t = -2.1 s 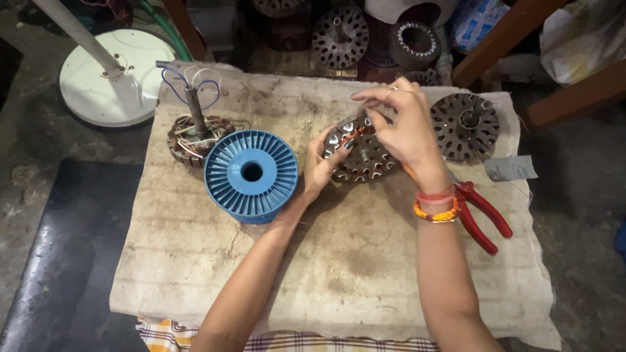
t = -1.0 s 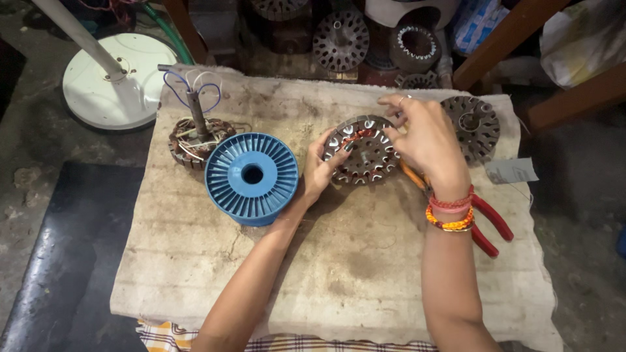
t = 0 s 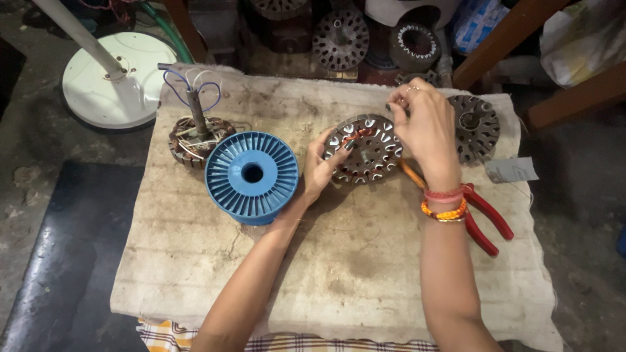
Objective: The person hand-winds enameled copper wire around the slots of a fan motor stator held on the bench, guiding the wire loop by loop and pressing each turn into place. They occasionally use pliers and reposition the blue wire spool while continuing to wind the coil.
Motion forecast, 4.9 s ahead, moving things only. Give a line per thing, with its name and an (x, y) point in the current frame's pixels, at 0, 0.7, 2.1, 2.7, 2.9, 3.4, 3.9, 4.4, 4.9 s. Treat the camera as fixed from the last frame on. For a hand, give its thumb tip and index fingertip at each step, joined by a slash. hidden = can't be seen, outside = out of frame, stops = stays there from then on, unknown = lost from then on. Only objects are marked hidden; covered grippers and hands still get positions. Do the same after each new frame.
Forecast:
thin enameled copper wire: (388, 107) (360, 105) (389, 127) (380, 115) (380, 114) (378, 114) (381, 114) (390, 96) (355, 100)
right hand: (395, 105)/(393, 101) (365, 107)/(362, 100) (391, 133)/(393, 119) (384, 117)/(386, 113) (385, 116)/(387, 112) (382, 115)/(384, 111) (386, 115)/(387, 111) (394, 96)/(394, 95) (361, 98)/(363, 94)

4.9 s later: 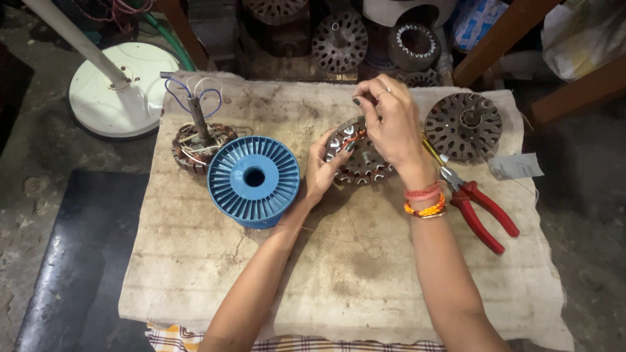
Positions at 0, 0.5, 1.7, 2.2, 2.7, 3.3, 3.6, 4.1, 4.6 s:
thin enameled copper wire: (356, 102) (398, 91) (392, 139) (382, 122) (383, 116) (382, 107) (373, 103) (366, 107) (386, 115)
right hand: (362, 99)/(363, 95) (395, 87)/(390, 89) (386, 146)/(401, 136) (387, 123)/(385, 117) (389, 118)/(386, 113) (385, 106)/(387, 101) (375, 99)/(376, 95) (367, 101)/(362, 100) (386, 115)/(384, 110)

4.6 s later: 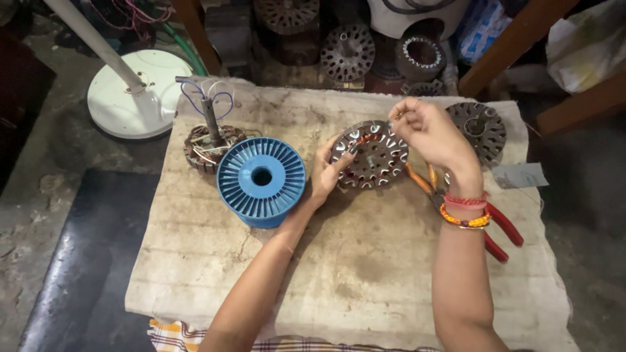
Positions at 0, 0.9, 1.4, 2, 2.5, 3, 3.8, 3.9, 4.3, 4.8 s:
thin enameled copper wire: (392, 123) (423, 142) (357, 145) (377, 148) (387, 137) (382, 122) (379, 107) (381, 100) (385, 95) (452, 152)
right hand: (392, 124)/(390, 119) (434, 148)/(427, 133) (360, 152)/(358, 119) (384, 147)/(388, 144) (396, 139)/(392, 135) (388, 123)/(387, 119) (382, 103)/(384, 102) (383, 96)/(382, 96) (388, 91)/(381, 90) (456, 151)/(448, 151)

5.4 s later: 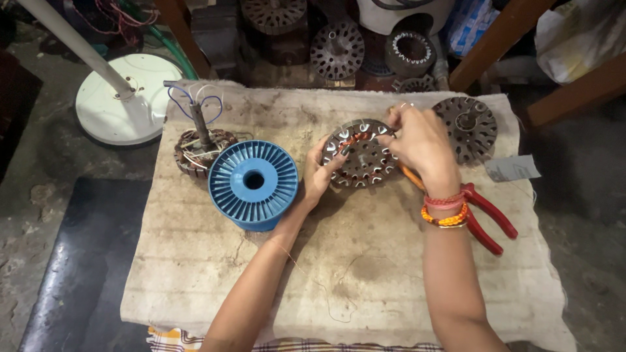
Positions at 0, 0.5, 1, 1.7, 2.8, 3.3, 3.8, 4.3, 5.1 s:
thin enameled copper wire: (381, 134) (378, 119) (376, 117) (354, 101) (424, 96) (383, 145) (379, 124) (375, 118) (379, 114)
right hand: (381, 138)/(394, 125) (386, 120)/(382, 115) (381, 119)/(380, 116) (358, 99)/(357, 95) (429, 94)/(428, 86) (380, 149)/(391, 133) (385, 125)/(383, 119) (380, 117)/(381, 113) (383, 115)/(383, 110)

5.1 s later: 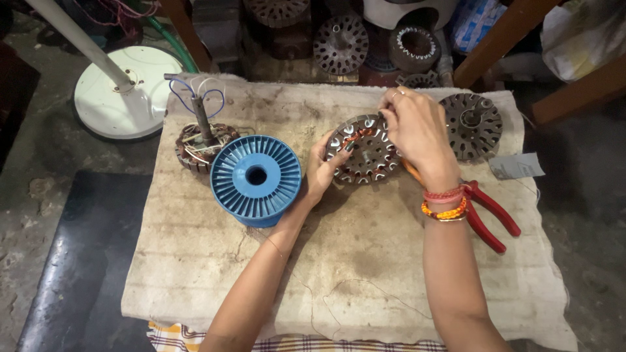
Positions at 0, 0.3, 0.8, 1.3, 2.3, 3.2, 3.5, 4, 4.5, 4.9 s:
thin enameled copper wire: (381, 110) (384, 103) (367, 91) (366, 97) (382, 124) (381, 109) (381, 100) (345, 110) (360, 118) (405, 91)
right hand: (386, 111)/(386, 106) (388, 102)/(389, 99) (370, 88)/(364, 86) (366, 93)/(361, 94) (388, 126)/(391, 110) (386, 111)/(385, 107) (384, 98)/(386, 95) (348, 108)/(348, 105) (364, 118)/(357, 114) (404, 90)/(399, 94)

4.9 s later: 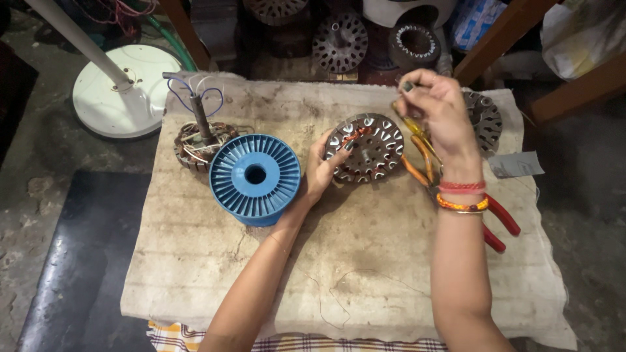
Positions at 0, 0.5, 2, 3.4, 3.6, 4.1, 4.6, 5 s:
thin enameled copper wire: (404, 90) (421, 115) (382, 118) (359, 108) (361, 111) (363, 116) (419, 119) (392, 102)
right hand: (403, 88)/(398, 92) (427, 118)/(423, 120) (390, 121)/(385, 112) (365, 108)/(362, 105) (363, 111)/(359, 113) (365, 118)/(359, 117) (427, 121)/(422, 125) (394, 105)/(398, 89)

